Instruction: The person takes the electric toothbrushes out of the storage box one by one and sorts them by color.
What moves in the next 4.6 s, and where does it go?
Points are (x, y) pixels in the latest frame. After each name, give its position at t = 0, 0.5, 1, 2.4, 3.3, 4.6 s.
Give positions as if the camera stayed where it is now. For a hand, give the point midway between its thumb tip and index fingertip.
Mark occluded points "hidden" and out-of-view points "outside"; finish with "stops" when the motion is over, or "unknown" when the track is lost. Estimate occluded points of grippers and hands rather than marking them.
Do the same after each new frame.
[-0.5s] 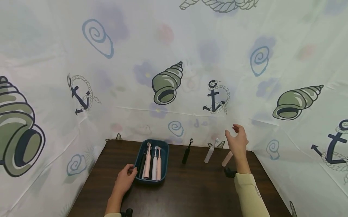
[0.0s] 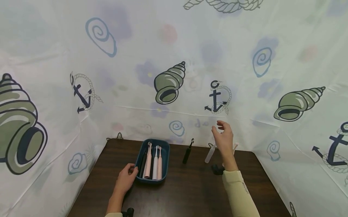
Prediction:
right hand: (211, 124) (191, 123) (172, 126) (145, 158) (142, 164) (144, 164)

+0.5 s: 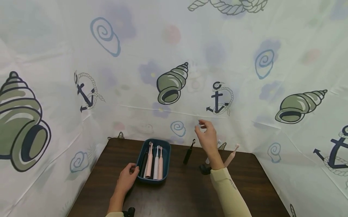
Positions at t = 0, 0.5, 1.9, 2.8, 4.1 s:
right hand: (193, 123) (174, 126) (147, 158) (144, 164) (145, 164)

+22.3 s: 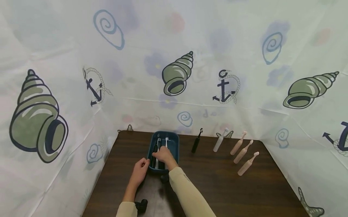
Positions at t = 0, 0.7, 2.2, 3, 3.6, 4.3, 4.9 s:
black electric toothbrush: (155, 153) (155, 151) (166, 141) (179, 138) (188, 140) (196, 144) (197, 147)
right hand: (151, 155) (149, 155) (161, 144) (174, 141) (183, 142) (190, 146) (192, 148)

